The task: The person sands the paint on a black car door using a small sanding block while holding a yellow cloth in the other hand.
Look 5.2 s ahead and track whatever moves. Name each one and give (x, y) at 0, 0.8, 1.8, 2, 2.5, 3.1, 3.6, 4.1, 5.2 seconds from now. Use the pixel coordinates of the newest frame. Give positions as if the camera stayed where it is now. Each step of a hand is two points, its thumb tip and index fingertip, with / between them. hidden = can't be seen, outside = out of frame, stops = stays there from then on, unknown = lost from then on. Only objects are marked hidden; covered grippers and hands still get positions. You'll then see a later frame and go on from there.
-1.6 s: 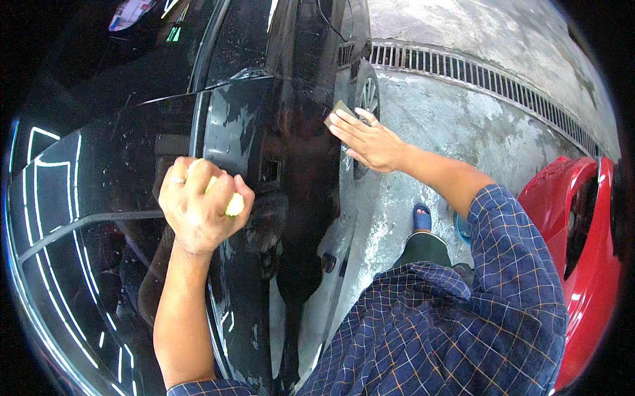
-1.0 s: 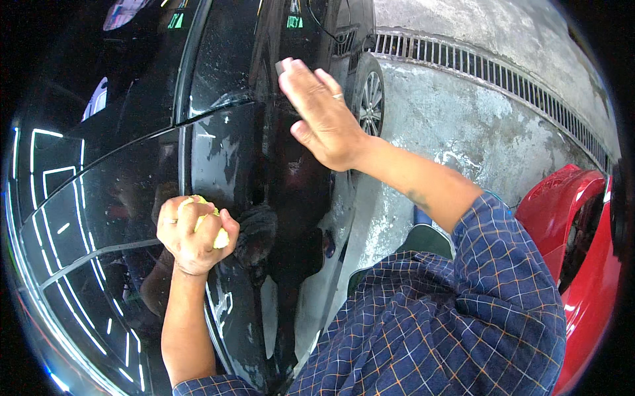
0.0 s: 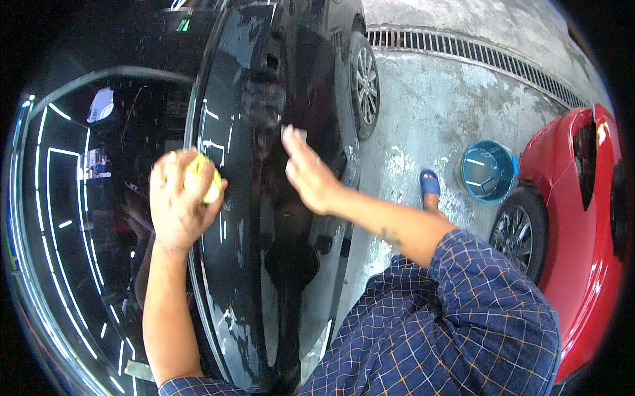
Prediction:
small gray sanding block: (295, 137) (273, 182) (253, 149) (247, 227) (255, 121) (276, 250) (321, 174) (331, 82) (341, 100)
yellow cloth: (201, 178) (208, 156) (212, 147) (209, 148) (211, 144) (199, 167) (200, 189) (197, 207) (194, 208)
left hand: (217, 177)/(207, 164) (218, 153)/(204, 149) (219, 152)/(206, 141) (212, 155)/(202, 143) (214, 147)/(205, 136) (204, 166)/(200, 152) (205, 186)/(203, 174) (202, 205)/(202, 191) (202, 207)/(203, 193)
right hand: (289, 155)/(290, 124) (260, 216)/(268, 179) (237, 198)/(251, 155) (239, 248)/(243, 209) (239, 152)/(255, 114) (265, 265)/(272, 233) (306, 191)/(317, 159) (319, 113)/(331, 87) (335, 99)/(340, 96)

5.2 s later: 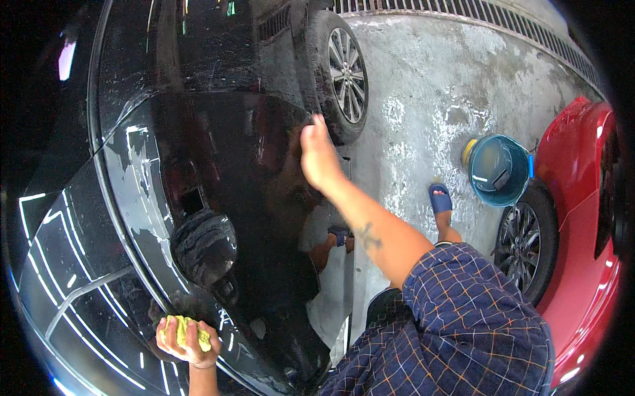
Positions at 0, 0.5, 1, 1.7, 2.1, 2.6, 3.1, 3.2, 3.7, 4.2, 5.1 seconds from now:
small gray sanding block: (316, 124) (329, 199) (303, 182) (279, 196) (261, 107) (270, 154) (280, 240) (256, 182) (241, 205) (216, 95) (126, 107)
yellow cloth: (188, 335) (185, 336) (183, 329) (180, 320) (189, 323) (198, 338) (200, 338) (198, 340) (200, 343) (200, 338) (195, 342)
left hand: (193, 323)/(189, 321) (185, 325)/(180, 322) (181, 316)/(175, 313) (183, 306)/(173, 306) (192, 314)/(181, 313) (205, 327)/(194, 327) (206, 332)/(196, 334) (206, 330)/(196, 331) (205, 332)/(195, 333) (206, 328)/(196, 328) (206, 330)/(200, 346)
right hand: (305, 130)/(313, 114) (319, 217)/(323, 186) (298, 220)/(304, 184) (268, 236)/(274, 198) (243, 169)/(253, 121) (256, 201)/(266, 151) (267, 262)/(260, 223) (249, 235)/(244, 187) (226, 237)/(224, 183) (206, 160)/(206, 99) (132, 181)/(118, 123)

